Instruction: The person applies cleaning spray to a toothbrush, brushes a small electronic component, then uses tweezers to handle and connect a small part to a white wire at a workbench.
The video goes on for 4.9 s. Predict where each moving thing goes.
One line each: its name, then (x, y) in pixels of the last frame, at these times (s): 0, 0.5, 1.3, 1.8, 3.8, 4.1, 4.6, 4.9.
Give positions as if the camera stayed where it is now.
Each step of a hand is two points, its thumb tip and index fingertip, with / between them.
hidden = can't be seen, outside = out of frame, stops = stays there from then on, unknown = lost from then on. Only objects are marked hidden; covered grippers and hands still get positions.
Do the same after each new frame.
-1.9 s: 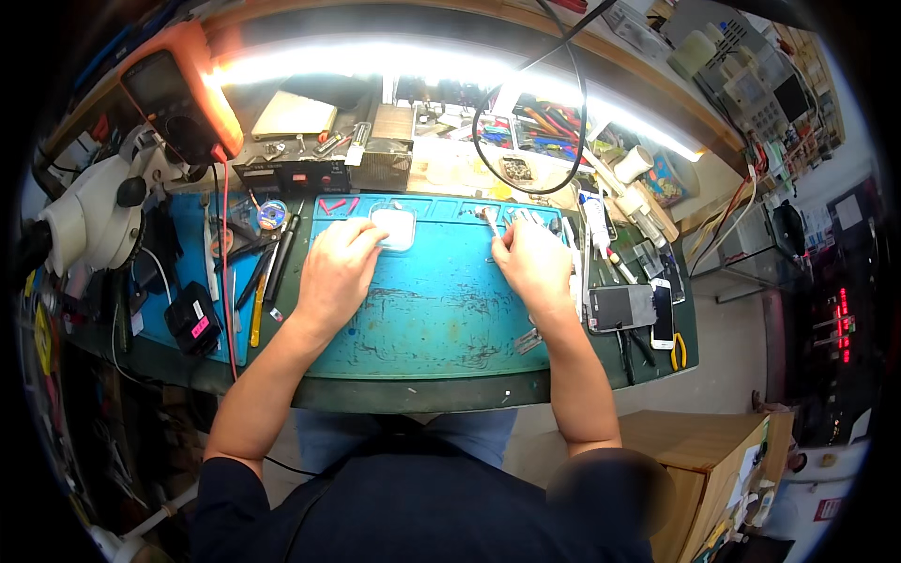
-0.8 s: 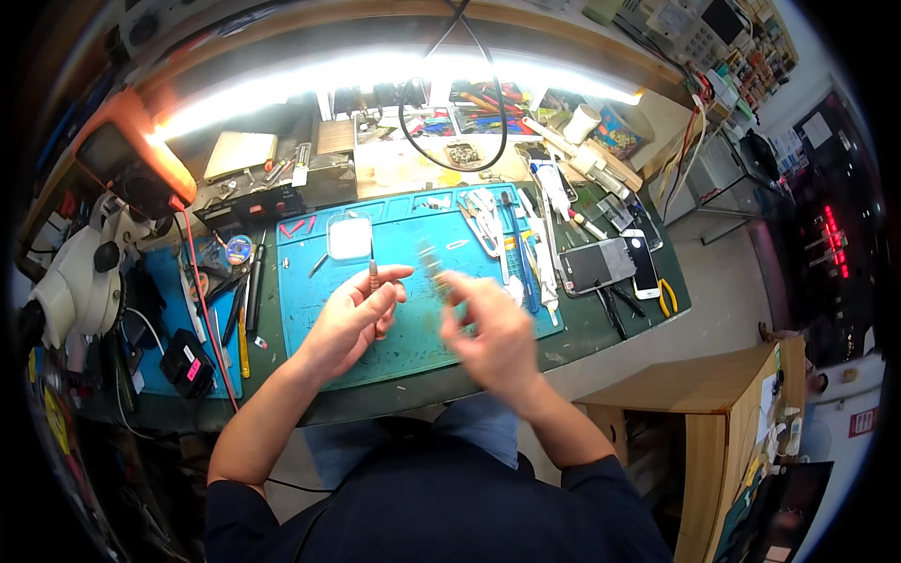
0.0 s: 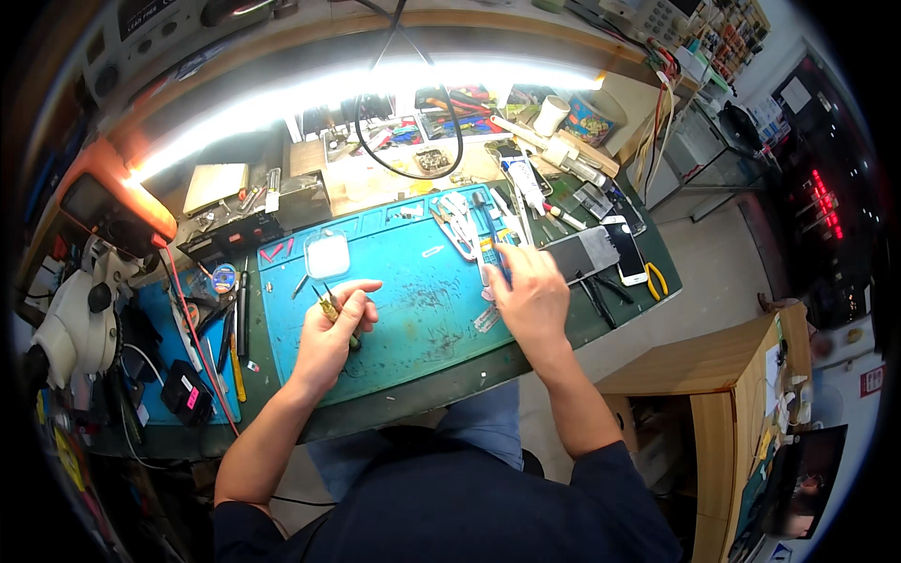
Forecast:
pink thread snips: (453, 235) (450, 233) (424, 280) stops
slim precision screwdriver: (335, 304) (325, 294) (282, 280) (217, 286) hidden hidden hidden hidden
yellow-green screwdriver: (335, 318) (328, 313) (291, 298) (237, 299) hidden hidden hidden hidden
small pale-bristled brush: hidden hidden hidden hidden (417, 237) (383, 118) hidden hidden
left hand: (362, 294)/(378, 290) (348, 287)/(369, 282) (298, 262)/(320, 254) (214, 262)/(236, 240) (393, 317)/(421, 285) (382, 308)/(396, 279) (373, 312)/(382, 281) (378, 320)/(381, 279)
right hand: (492, 271)/(503, 250) (461, 258)/(472, 250) (461, 191)/(466, 182) (426, 250)/(428, 233) (442, 259)/(443, 277) (381, 125)/(400, 131) (341, 109)/(351, 94) (355, 126)/(368, 118)

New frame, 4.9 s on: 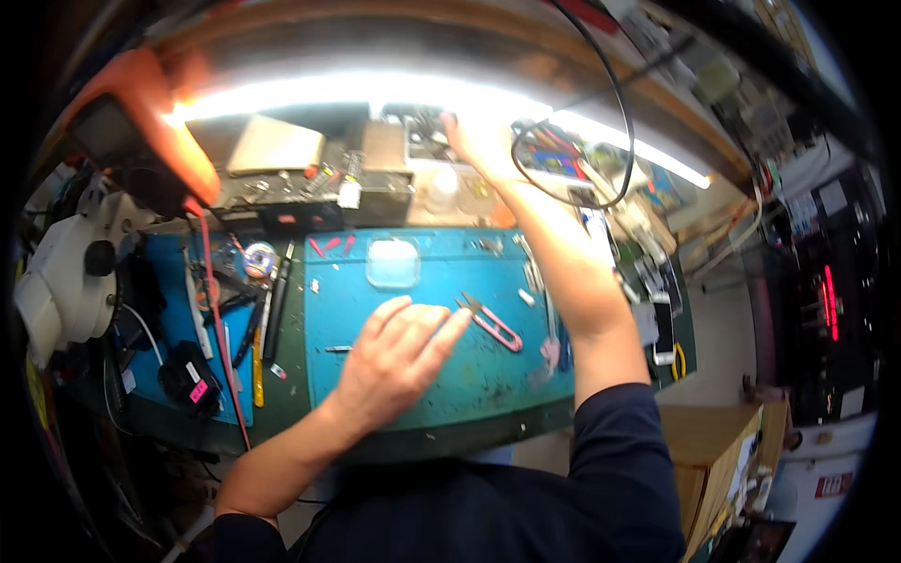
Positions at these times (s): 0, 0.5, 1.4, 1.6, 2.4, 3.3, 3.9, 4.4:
phone screen with gray backing: (636, 325) (636, 325) (636, 325) (614, 319) (645, 284) stops
yellow-handled cutters: (681, 361) (681, 361) (681, 361) hidden hidden (677, 359) (639, 377) (519, 380)
black-handled pliers: (646, 371) (646, 371) (646, 371) (646, 371) (646, 371) (681, 357) (657, 375) (554, 352)
white syringe with red band: (630, 289) (630, 289) (630, 289) (630, 289) (630, 289) (630, 289) (630, 289) (607, 277)
left hand: (438, 352)/(459, 315) (484, 368)/(503, 330) (460, 367)/(483, 356) (475, 368)/(499, 358) (469, 355)/(488, 338) (484, 369)/(512, 356) (598, 361)/(593, 353) (528, 338)/(530, 334)
right hand: (443, 120)/(456, 115) (557, 349)/(572, 324) (606, 336)/(611, 322) (646, 319)/(660, 308) (662, 345)/(673, 338) (676, 362)/(684, 349) (635, 379)/(638, 352) (615, 309)/(618, 291)

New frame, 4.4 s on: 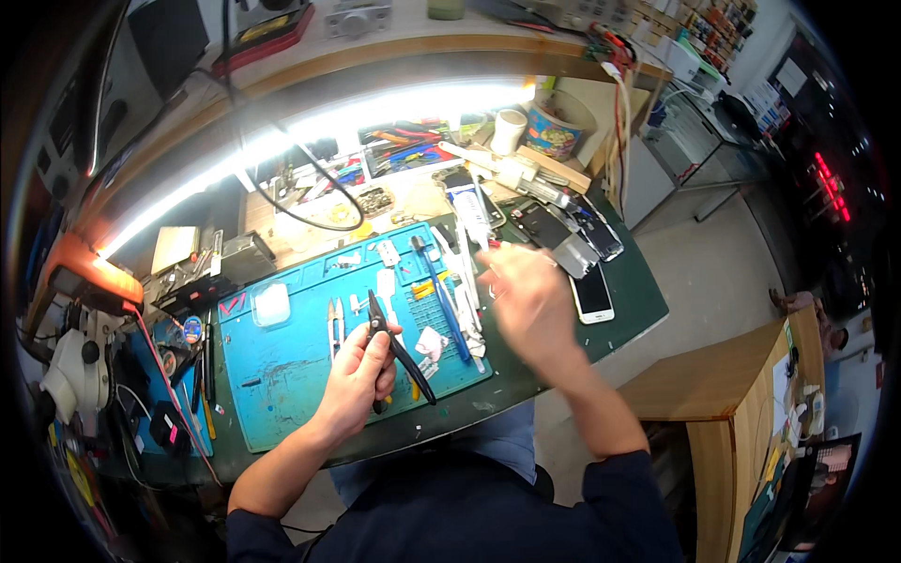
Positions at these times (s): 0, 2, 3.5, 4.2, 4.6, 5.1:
yellow-handled cutters: (384, 380) (411, 383) (406, 291) (456, 168) (402, 129) (388, 136)
black-handled pliers: (390, 346) (405, 356) (390, 276) (443, 160) (400, 119) (387, 125)
white syringe with red band: (491, 249) (517, 100) hidden hidden hidden hidden
left hand: (385, 338)/(399, 333) (409, 372)/(424, 353) (377, 342)/(387, 295) (396, 359)/(409, 317) (385, 346)/(401, 313) (384, 343)/(401, 313)
right hand: (493, 279)/(488, 260) (509, 105)/(515, 103) (424, 290)/(428, 286) (476, 149)/(472, 162) (417, 98)/(410, 107) (447, 131)/(451, 120)

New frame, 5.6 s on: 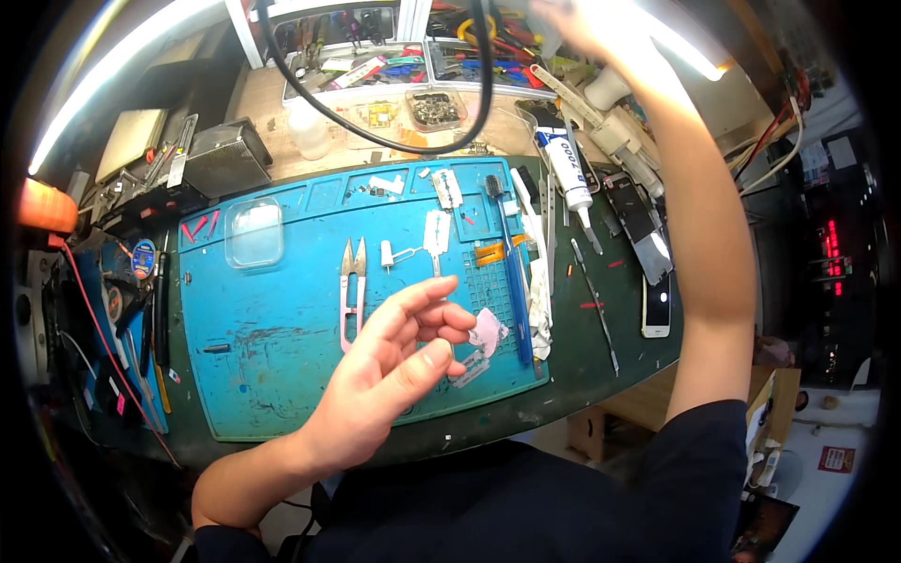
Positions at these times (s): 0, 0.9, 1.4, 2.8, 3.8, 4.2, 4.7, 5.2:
black phone body: (559, 141) (559, 141) (559, 141) (566, 151) (597, 156) (569, 152) stops
thin dark strip: hidden hidden hidden hidden (591, 231) (591, 231) (591, 231) (674, 179)
left hand: (444, 347)/(452, 281) (448, 344)/(453, 279) (452, 348)/(459, 283) (425, 317)/(437, 266) (397, 278)/(413, 241) (393, 277)/(412, 239) (420, 296)/(434, 262) (420, 301)/(433, 267)
right hand: (528, 16)/(550, 28) outside (587, 162)/(595, 154) (565, 200)/(589, 153) (591, 187)/(627, 155) (597, 195)/(609, 179) (602, 204)/(615, 181) (678, 202)/(680, 188)

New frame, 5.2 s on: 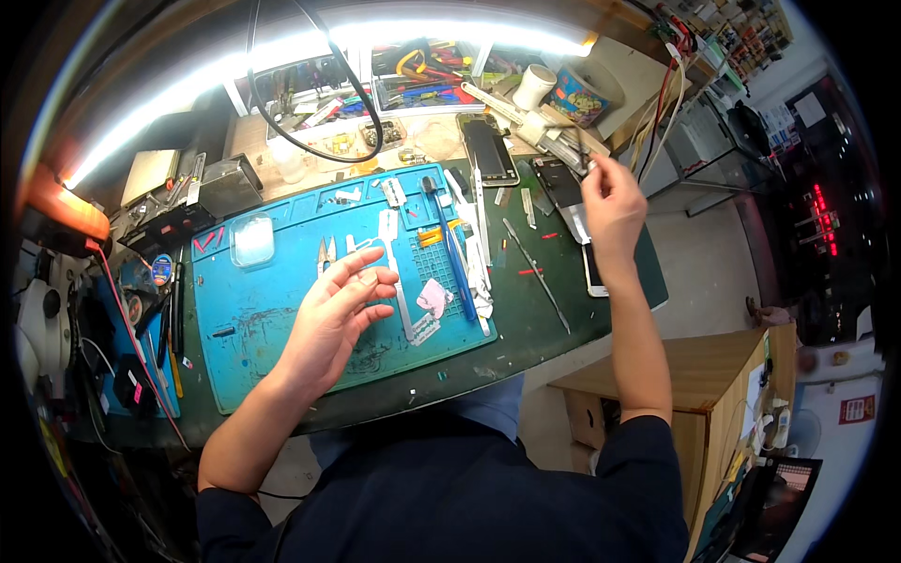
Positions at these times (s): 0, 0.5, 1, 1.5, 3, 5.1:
green translucent film: hidden hidden hidden (532, 192) (484, 414) hidden
left hand: (370, 274)/(383, 253) (370, 271)/(383, 250) (380, 279)/(389, 258) (398, 296)/(405, 264) (466, 427)/(487, 401) (382, 294)/(393, 255)
right hand: (595, 170)/(595, 157) (622, 80)/(625, 73) (558, 198)/(531, 173) (565, 205)/(561, 196) (496, 416)/(496, 403) (506, 155)/(509, 138)

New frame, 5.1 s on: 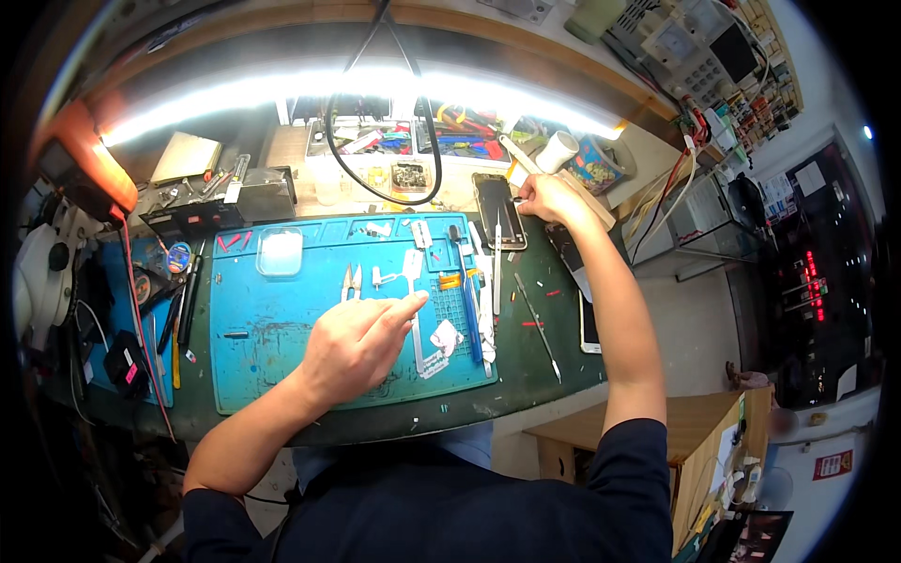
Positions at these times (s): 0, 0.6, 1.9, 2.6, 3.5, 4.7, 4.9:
small clear plastic bag: hidden hidden hidden (499, 249) (408, 335) (429, 423) (428, 406)
left hand: (403, 327)/(423, 295) (404, 330)/(425, 295) (407, 344)/(426, 322) (402, 330)/(416, 301) (407, 338)/(420, 324) (438, 405)/(438, 412) (434, 393)/(437, 399)
right hand: (520, 212)/(525, 197) (458, 161)/(460, 159) (511, 278)/(524, 255) (511, 255)/(510, 245) (509, 311)/(517, 302) (444, 419)/(450, 401) (502, 350)/(509, 336)

